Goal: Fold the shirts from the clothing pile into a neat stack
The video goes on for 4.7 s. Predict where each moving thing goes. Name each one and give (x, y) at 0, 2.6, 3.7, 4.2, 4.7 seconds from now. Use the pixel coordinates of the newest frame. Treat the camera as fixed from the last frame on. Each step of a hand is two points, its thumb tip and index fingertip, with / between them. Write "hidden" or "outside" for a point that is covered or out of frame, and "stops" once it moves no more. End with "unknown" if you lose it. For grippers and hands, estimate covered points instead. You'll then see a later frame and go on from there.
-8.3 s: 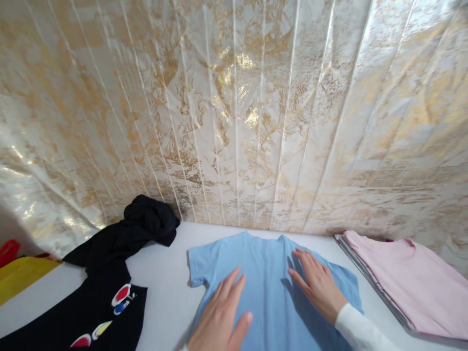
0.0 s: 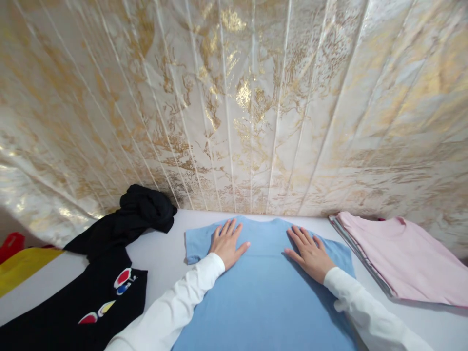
light blue t-shirt: (263, 291) (272, 338) (274, 332) (268, 317) (268, 317)
left hand: (248, 244)/(243, 226) outside unknown

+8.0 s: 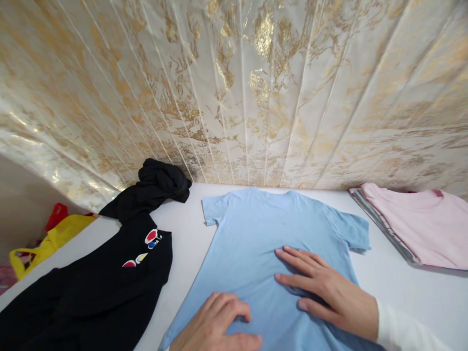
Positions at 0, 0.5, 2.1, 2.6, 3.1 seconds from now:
left hand: (251, 349)/(258, 343) (255, 344)/(260, 319) unknown
right hand: (296, 313)/(275, 283) (303, 328)/(281, 281) (274, 276)/(256, 254) (301, 266)/(285, 239) (309, 269)/(295, 238)

